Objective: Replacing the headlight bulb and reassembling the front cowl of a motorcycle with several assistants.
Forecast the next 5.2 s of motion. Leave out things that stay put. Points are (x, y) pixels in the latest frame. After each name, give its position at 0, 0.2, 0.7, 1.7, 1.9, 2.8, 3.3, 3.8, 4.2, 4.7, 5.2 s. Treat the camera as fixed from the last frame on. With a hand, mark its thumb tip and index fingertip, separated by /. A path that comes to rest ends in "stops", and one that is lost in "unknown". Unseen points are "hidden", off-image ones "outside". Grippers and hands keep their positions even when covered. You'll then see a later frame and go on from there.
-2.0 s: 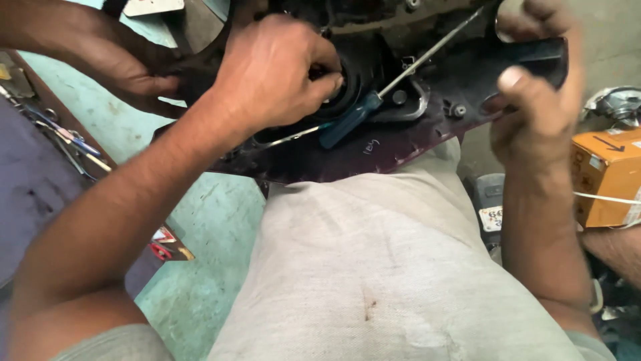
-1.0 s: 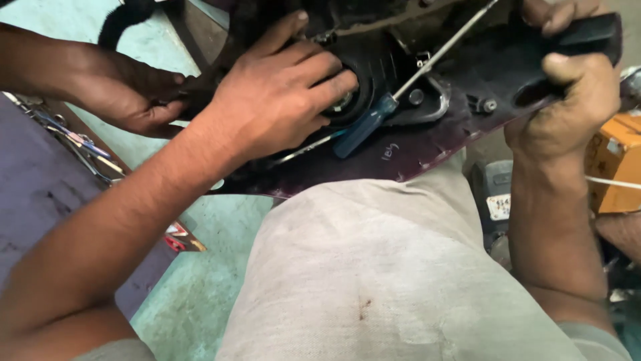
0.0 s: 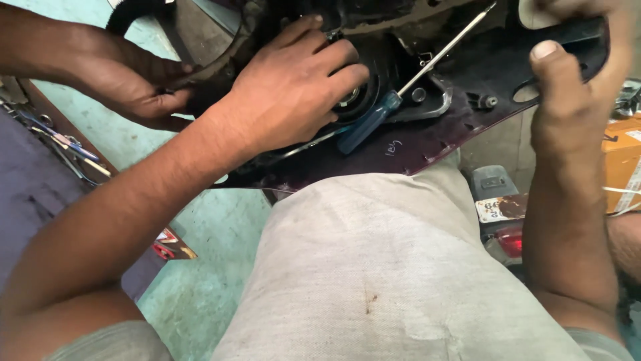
black and purple headlight cowl: (386, 78) (384, 79) (377, 79) (380, 75) (376, 76) (382, 78) (385, 77) (385, 71) (379, 55) (376, 59) (373, 70)
left hand: (329, 117)/(361, 74) (330, 115)/(359, 73) (322, 121)/(354, 72) (324, 124)/(356, 77) (324, 121)/(355, 75) (326, 119)/(362, 64) (327, 95)/(322, 77) (329, 114)/(325, 74) (334, 126)/(337, 76) (336, 116)/(353, 69) (348, 49)/(344, 38)
right hand: (547, 66)/(551, 30) (541, 74)/(545, 52) (532, 69)/(531, 50) (413, 105)/(412, 89) (370, 141)/(356, 103) (380, 137)/(367, 93) (385, 137)/(363, 90) (391, 139)/(364, 90) (401, 135)/(367, 77) (401, 138)/(366, 86) (407, 143)/(362, 93)

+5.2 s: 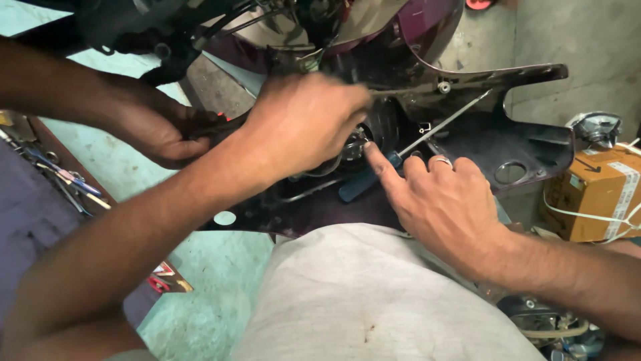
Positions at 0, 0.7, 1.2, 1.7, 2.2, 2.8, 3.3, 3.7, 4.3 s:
black and purple headlight cowl: (383, 128) (379, 134) (384, 127) (381, 130) (382, 135) (380, 129) (373, 129) (365, 134) (362, 133)
small metal clip: hidden hidden (395, 116) (395, 116) (395, 116) (397, 111) (387, 140) (373, 140) (369, 140)
left hand: (362, 112)/(358, 101) (343, 99)/(336, 86) (344, 171)/(369, 128) (342, 151)/(352, 137) (341, 150)/(359, 136) (339, 145)/(354, 131) (336, 141)/(356, 126) (337, 144)/(354, 127) (337, 149)/(350, 129)
right hand: (410, 192)/(371, 146) (409, 188)/(377, 147) (406, 185)/(374, 144) (401, 182)/(375, 144) (395, 125)/(403, 112) (399, 112)/(404, 99) (394, 138)/(397, 127) (376, 142)/(376, 135) (373, 145)/(375, 136)

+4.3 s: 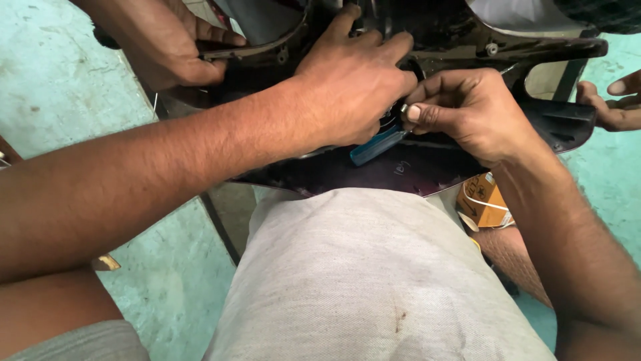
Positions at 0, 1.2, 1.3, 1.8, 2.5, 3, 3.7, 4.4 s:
black and purple headlight cowl: (399, 98) (410, 106) (410, 108) (409, 107) (410, 105) (410, 105) (401, 99) (402, 97)
small metal clip: (404, 107) (406, 98) (404, 98) (402, 95) (402, 92) (406, 95) (400, 99) (404, 105)
left hand: (367, 111)/(386, 92) (375, 117)/(400, 86) (376, 118)/(401, 87) (375, 116)/(400, 82) (381, 115)/(410, 82) (376, 115)/(404, 80) (376, 116)/(403, 86) (370, 118)/(406, 79)
right hand: (411, 112)/(410, 104) (417, 99)/(416, 101) (415, 99)/(414, 100) (413, 96)/(411, 100) (412, 94)/(413, 100) (412, 100)/(417, 93) (408, 107)/(421, 92) (414, 111)/(421, 89)

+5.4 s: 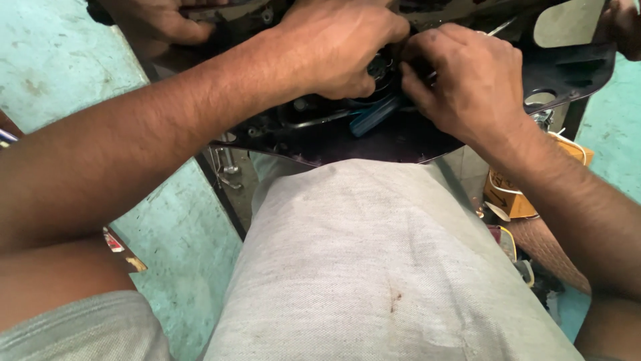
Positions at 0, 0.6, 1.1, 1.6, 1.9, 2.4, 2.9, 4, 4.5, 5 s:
right hand: (402, 71)/(412, 56) (403, 71)/(418, 58) (397, 72)/(408, 55) (426, 66)/(418, 52) (417, 91)/(398, 74) (398, 82)/(406, 54) (395, 70)/(403, 57) (398, 70)/(405, 58) (398, 80)/(403, 62) (388, 78)/(402, 67)

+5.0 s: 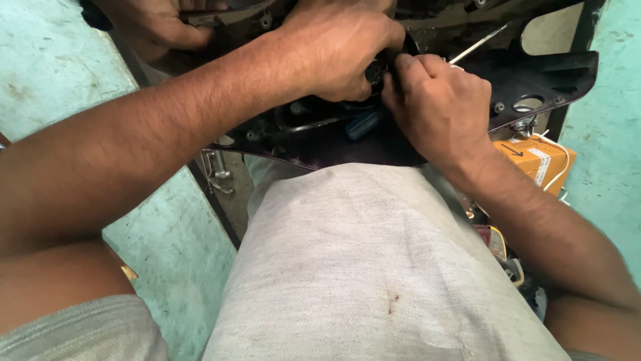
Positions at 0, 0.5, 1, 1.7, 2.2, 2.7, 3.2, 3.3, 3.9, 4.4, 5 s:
black and purple headlight cowl: (388, 70) (392, 69) (390, 69) (410, 68) (418, 70) (415, 70) (395, 72) (394, 70) (391, 71) stops
small metal clip: hidden hidden hidden (485, 162) (452, 126) (425, 98) (403, 75) (401, 70) (399, 65) (395, 66) (393, 70)
right hand: (386, 79)/(400, 69) (405, 68)/(413, 54) (410, 63)/(416, 58) (502, 167)/(503, 137) (438, 247)/(426, 228) (463, 242)/(444, 233) (413, 68)/(410, 60) (405, 66)/(409, 60) (407, 57)/(422, 53) (405, 61)/(414, 59) (402, 65)/(407, 57)

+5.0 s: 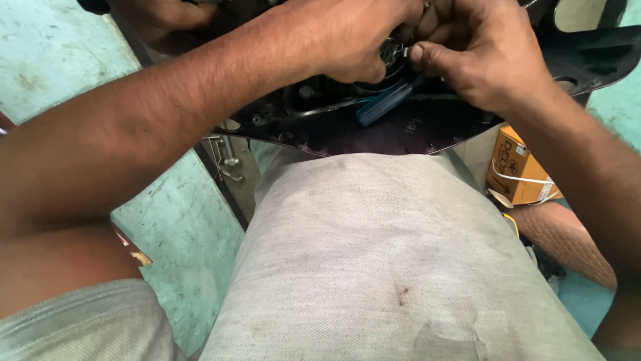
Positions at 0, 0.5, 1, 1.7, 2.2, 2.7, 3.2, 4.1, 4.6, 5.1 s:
right hand: (414, 46)/(419, 37) (410, 45)/(415, 35) (409, 53)/(415, 41) (409, 48)/(416, 43) (413, 47)/(409, 34) (404, 57)/(409, 36) (406, 55)/(415, 44) (407, 59)/(415, 37) (403, 54)/(411, 39) (407, 58)/(412, 36)

